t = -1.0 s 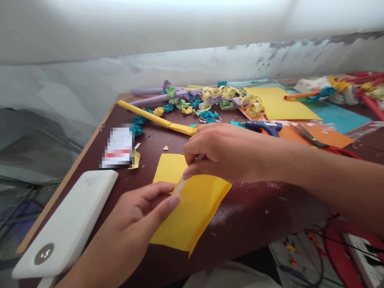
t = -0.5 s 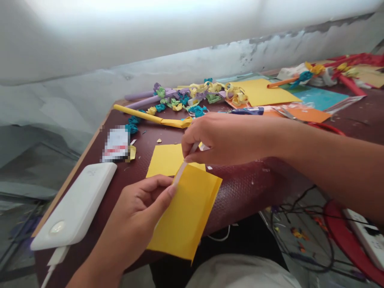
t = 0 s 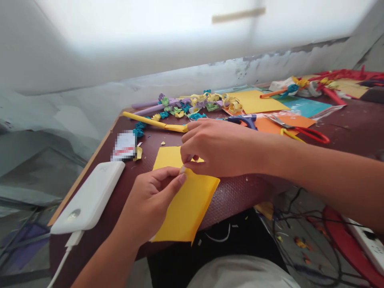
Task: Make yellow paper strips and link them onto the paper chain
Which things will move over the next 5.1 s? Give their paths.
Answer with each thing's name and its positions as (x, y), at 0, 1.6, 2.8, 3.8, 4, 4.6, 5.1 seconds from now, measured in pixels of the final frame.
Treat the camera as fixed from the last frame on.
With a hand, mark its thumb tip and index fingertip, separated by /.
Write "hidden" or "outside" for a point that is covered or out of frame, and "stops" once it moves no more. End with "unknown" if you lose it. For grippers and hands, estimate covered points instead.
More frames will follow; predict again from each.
yellow paper sheet folded into a strip: (187, 206) (172, 218) (160, 207) (186, 226) (203, 246) (206, 229) (204, 236)
thin roll of double-sided tape: hidden hidden hidden (185, 152) (186, 156) (187, 173) (180, 181)
left hand: (190, 180)/(190, 170) (172, 180)/(163, 196) (172, 165)/(173, 167) (152, 169)/(160, 179) (170, 185)/(176, 200) (191, 210)/(201, 212) (193, 216)/(203, 212)

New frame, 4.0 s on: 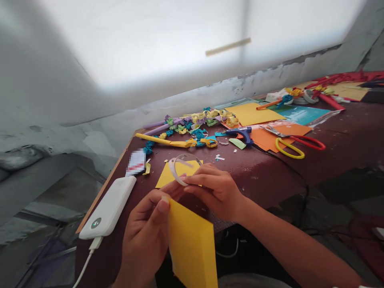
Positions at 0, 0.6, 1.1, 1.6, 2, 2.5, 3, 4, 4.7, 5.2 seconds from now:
yellow paper sheet folded into a strip: (192, 244) (200, 233) (200, 241) (199, 242) (180, 247) (196, 234) (229, 205) (232, 267) (230, 267) (231, 261)
thin roll of double-sided tape: (184, 170) (185, 184) (181, 192) (181, 198) (161, 167) (167, 164) stops
white tape backing strip: hidden hidden hidden hidden (158, 250) (176, 249) (210, 197) hidden hidden hidden
left hand: (167, 194)/(173, 206) (188, 217)/(195, 218) (192, 223)/(199, 220) (187, 234)/(199, 231) (162, 212)/(162, 209) (172, 205)/(168, 203) (219, 230)/(215, 230) (223, 235)/(216, 229) (223, 235)/(222, 241) (228, 238)/(229, 237)
right hand: (187, 189)/(179, 183) (191, 199)/(183, 200) (179, 199)/(179, 201) (177, 178)/(174, 195) (168, 172)/(163, 170) (191, 221)/(189, 222) (228, 188)/(228, 200) (233, 243)/(223, 243) (232, 244)/(225, 244) (231, 242)/(226, 246)

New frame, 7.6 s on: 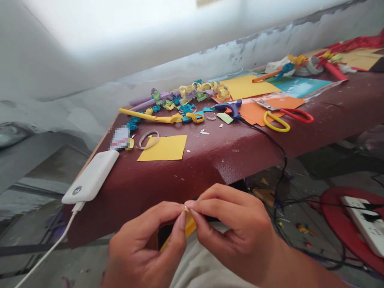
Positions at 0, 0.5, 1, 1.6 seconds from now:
yellow paper sheet folded into a strip: (189, 226) (191, 233) (194, 211) (177, 148)
left hand: (189, 216)/(196, 211) (189, 218)/(197, 211) (154, 190)/(156, 191) (151, 138)/(151, 141)
right hand: (194, 210)/(186, 211) (194, 212)/(186, 215) (242, 171)/(238, 173) (293, 164)/(300, 165)

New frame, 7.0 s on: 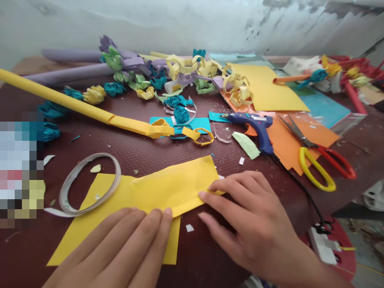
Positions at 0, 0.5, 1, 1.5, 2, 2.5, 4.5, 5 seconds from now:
yellow paper sheet folded into a strip: (175, 188) (171, 194) (175, 191) (173, 193) (174, 198) (171, 203) (168, 210) (166, 209)
right hand: (206, 207)/(202, 199) (200, 187)/(207, 197) (199, 188)/(209, 192) (208, 186)/(209, 184) (196, 203)/(201, 206) (199, 198)/(201, 201) (198, 194)/(204, 200) (191, 209)/(191, 202)

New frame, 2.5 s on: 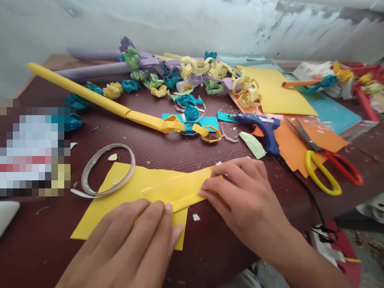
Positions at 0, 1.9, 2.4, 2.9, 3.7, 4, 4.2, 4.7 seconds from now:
yellow paper sheet folded into a strip: (180, 192) (177, 199) (175, 197) (175, 191) outside hidden hidden outside
left hand: (158, 235)/(175, 216) (139, 245)/(158, 213) unknown
right hand: (206, 190)/(208, 193) (205, 185)/(210, 192) (199, 199)/(198, 193) (199, 180)/(207, 174) (233, 274)/(222, 220) unknown

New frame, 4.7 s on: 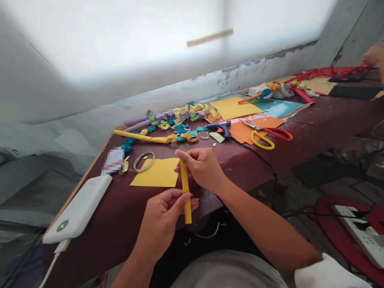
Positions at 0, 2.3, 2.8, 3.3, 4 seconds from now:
yellow paper sheet folded into a strip: (186, 190) (128, 191) (157, 154) (149, 163) (145, 164)
scissors with red and yellow handles: (263, 134) (263, 134) (258, 133) (239, 146) (200, 171)
left hand: (192, 192)/(191, 195) (152, 192)/(156, 187) (165, 164)/(164, 162) (161, 164)/(161, 163) (157, 166)/(161, 164)

